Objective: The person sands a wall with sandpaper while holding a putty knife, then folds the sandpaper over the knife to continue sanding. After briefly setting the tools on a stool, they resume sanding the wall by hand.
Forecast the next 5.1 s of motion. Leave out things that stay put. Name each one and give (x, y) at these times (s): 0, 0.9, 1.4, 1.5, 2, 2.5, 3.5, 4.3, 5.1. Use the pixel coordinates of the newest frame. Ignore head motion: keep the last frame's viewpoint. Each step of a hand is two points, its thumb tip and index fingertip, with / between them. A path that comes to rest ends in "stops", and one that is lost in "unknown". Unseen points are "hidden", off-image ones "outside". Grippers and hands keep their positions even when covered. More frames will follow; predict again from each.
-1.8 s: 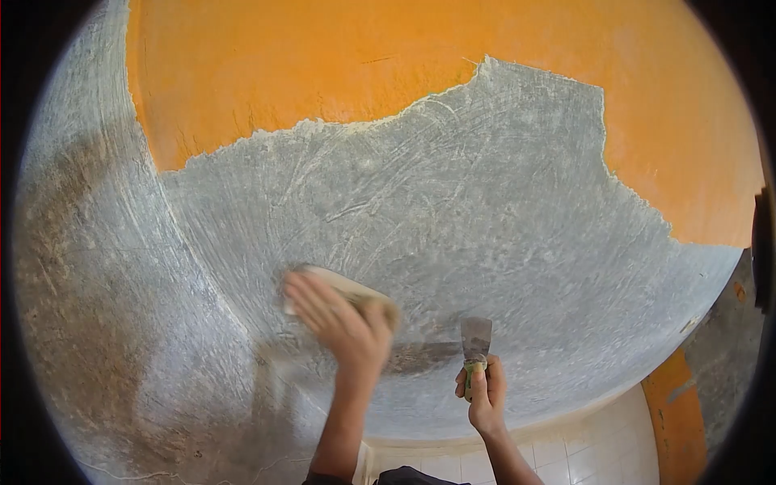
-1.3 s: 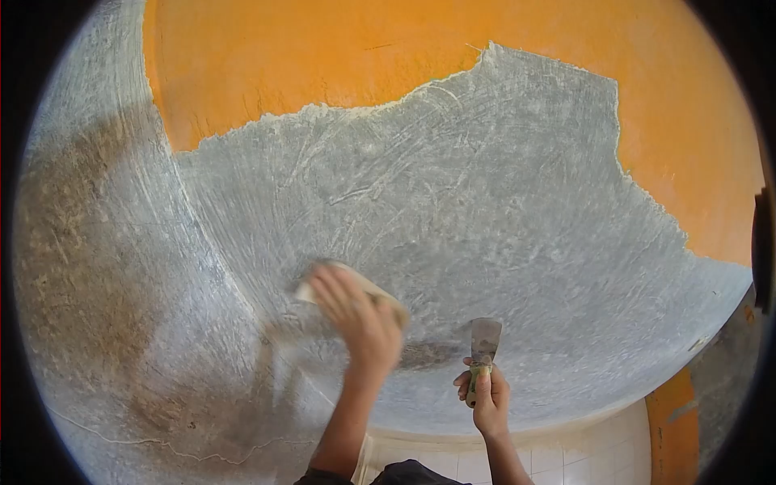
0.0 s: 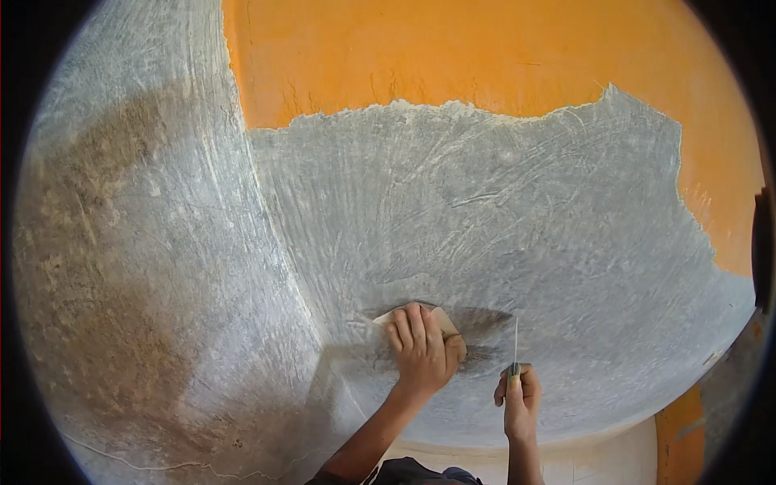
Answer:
sheet of sandpaper: (418, 323) (480, 324) (486, 294) (483, 238) (492, 328) (499, 366) (451, 422) (470, 421) outside
green-handled putty knife: (515, 361) (559, 371) (572, 378) (576, 375) (560, 378) (498, 353) (438, 401) (438, 420) outside
left hand: (445, 331)/(415, 303) (511, 349)/(504, 312) (529, 323)/(508, 262) (538, 284)/(504, 211) (514, 360)/(515, 317) (509, 409)/(522, 378) (436, 404)/(452, 399) (439, 426)/(443, 408) outside
right hand: (516, 375)/(505, 377) (548, 382)/(541, 372) (564, 390)/(554, 381) (568, 387)/(557, 379) (554, 390)/(543, 384) (520, 395)/(507, 375) (454, 420)/(444, 409) (477, 414)/(477, 410) outside

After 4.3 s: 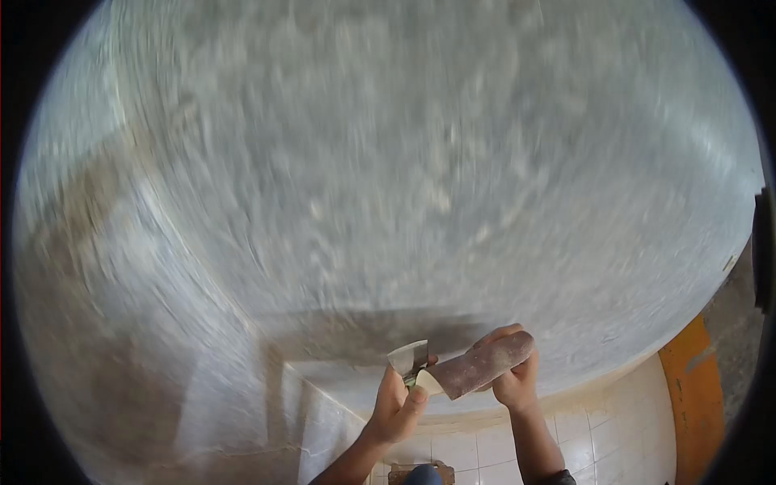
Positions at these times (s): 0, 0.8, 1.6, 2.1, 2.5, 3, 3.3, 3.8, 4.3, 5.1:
sheet of sandpaper: (478, 366) outside outside outside outside outside outside outside (508, 484) (557, 467)
green-handled putty knife: (413, 373) outside outside outside outside outside outside outside outside (548, 462)
wooden stool: (422, 475) (422, 475) (422, 475) outside outside outside outside outside (475, 483) (475, 483)
left hand: (418, 386)/(419, 351) outside outside outside outside outside outside outside (507, 484)/outside (556, 470)/(550, 464)
right hand: (486, 351)/(485, 344) outside outside outside outside/(465, 484) outside (503, 479)/(504, 479) (515, 480)/(516, 479) (523, 483)/(521, 479) outside/(555, 473)

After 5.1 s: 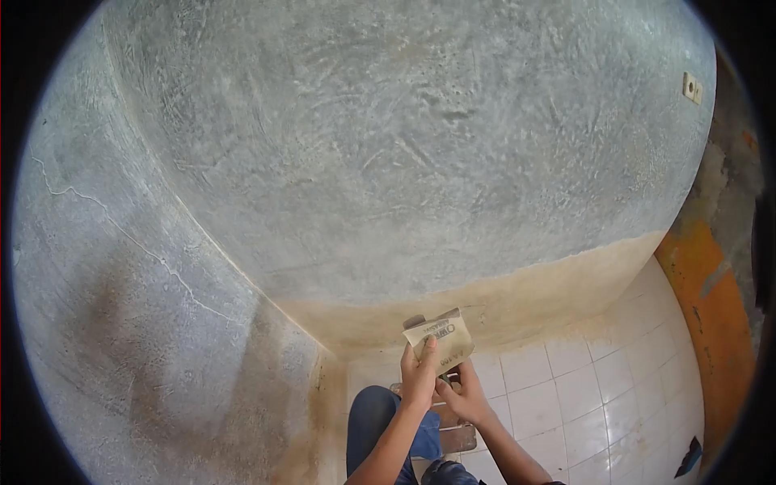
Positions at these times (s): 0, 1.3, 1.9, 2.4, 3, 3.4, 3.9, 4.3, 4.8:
sheet of sandpaper: (440, 341) outside outside hidden outside hidden outside hidden hidden
green-handled putty knife: (420, 327) hidden outside outside outside outside outside outside outside
left hand: (431, 340)/(429, 335) outside outside outside outside outside outside outside outside
right hand: (439, 383)/(446, 357) outside outside unknown

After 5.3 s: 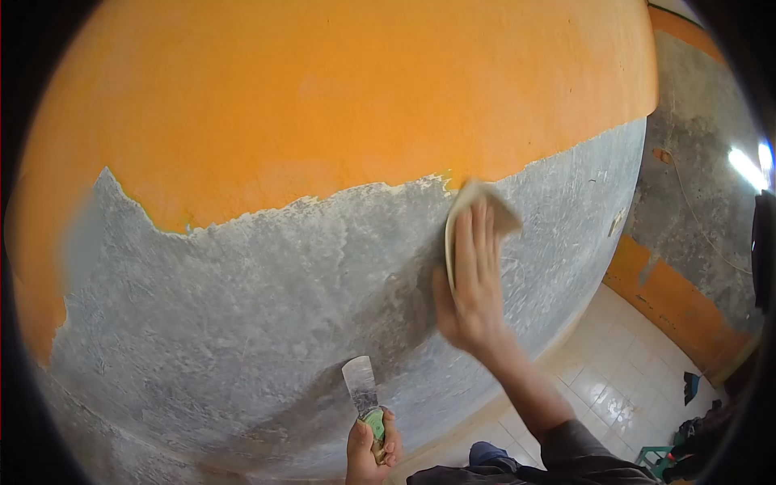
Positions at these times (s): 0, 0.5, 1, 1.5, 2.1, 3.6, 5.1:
sheet of sandpaper: (475, 228) (479, 213) (463, 275) (478, 297) (479, 288) (421, 291) (421, 344)
green-handled putty knife: (369, 409) (387, 404) (401, 400) (411, 393) (406, 395) (359, 426) (357, 427)
left hand: (362, 424)/(392, 415) (379, 417)/(409, 409) (390, 414)/(424, 406) (403, 408)/(437, 401) (397, 410)/(430, 403) (348, 438)/(381, 436) (350, 438)/(376, 433)
right hand: (442, 272)/(468, 218) (440, 258)/(464, 201) (435, 309)/(454, 259) (449, 321)/(466, 280) (445, 317)/(468, 272) (384, 326)/(404, 284) (396, 370)/(408, 333)

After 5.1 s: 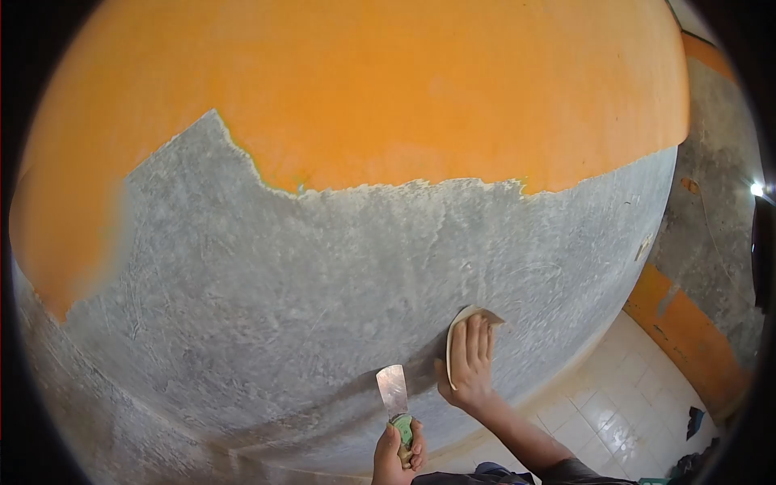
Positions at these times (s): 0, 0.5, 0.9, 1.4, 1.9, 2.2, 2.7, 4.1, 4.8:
sheet of sandpaper: (470, 337) (530, 277) (540, 286) (585, 223) (567, 219) (537, 265) (516, 276) (422, 322) (449, 365)
green-handled putty knife: (399, 415) (423, 404) (469, 381) (498, 365) (485, 367) (470, 379) (445, 392) (360, 435) (375, 429)
left hand: (392, 425)/(416, 423) (415, 414)/(440, 413) (459, 393)/(487, 396) (491, 376)/(513, 380) (476, 381)/(504, 380) (462, 393)/(492, 391) (436, 408)/(466, 404) (347, 445)/(381, 445) (360, 440)/(395, 439)
right hand: (442, 362)/(462, 325) (495, 302)/(526, 262) (509, 310)/(537, 273) (552, 249)/(580, 212) (532, 256)/(559, 211) (509, 296)/(531, 249) (483, 307)/(507, 262) (382, 358)/(404, 316) (421, 380)/(443, 353)

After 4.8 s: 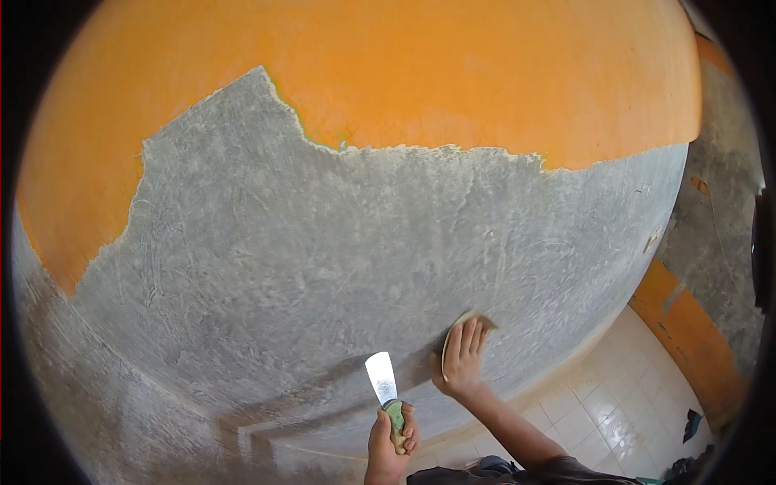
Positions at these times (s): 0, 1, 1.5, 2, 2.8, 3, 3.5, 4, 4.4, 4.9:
sheet of sandpaper: (464, 339) (509, 309) (549, 283) (590, 234) (586, 245) (598, 209) (581, 221) (562, 232) (554, 216) (528, 242)
green-handled putty knife: (390, 401) (427, 385) (478, 359) (509, 345) (520, 341) (519, 341) (515, 345) (492, 359) (457, 372) (425, 389)
left hand: (375, 412)/(410, 412) (421, 390)/(440, 390) (475, 367)/(492, 369) (507, 352)/(523, 357) (519, 346)/(533, 350) (518, 347)/(533, 351) (515, 355)/(526, 351) (495, 370)/(503, 361) (457, 382)/(470, 371) (422, 401)/(443, 389)
right hand: (436, 354)/(459, 326) (473, 327)/(502, 296) (516, 300)/(543, 268) (559, 255)/(585, 222) (565, 267)/(581, 234) (574, 231)/(594, 199) (557, 245)/(576, 206) (536, 255)/(554, 214) (521, 249)/(542, 205) (496, 270)/(520, 226)

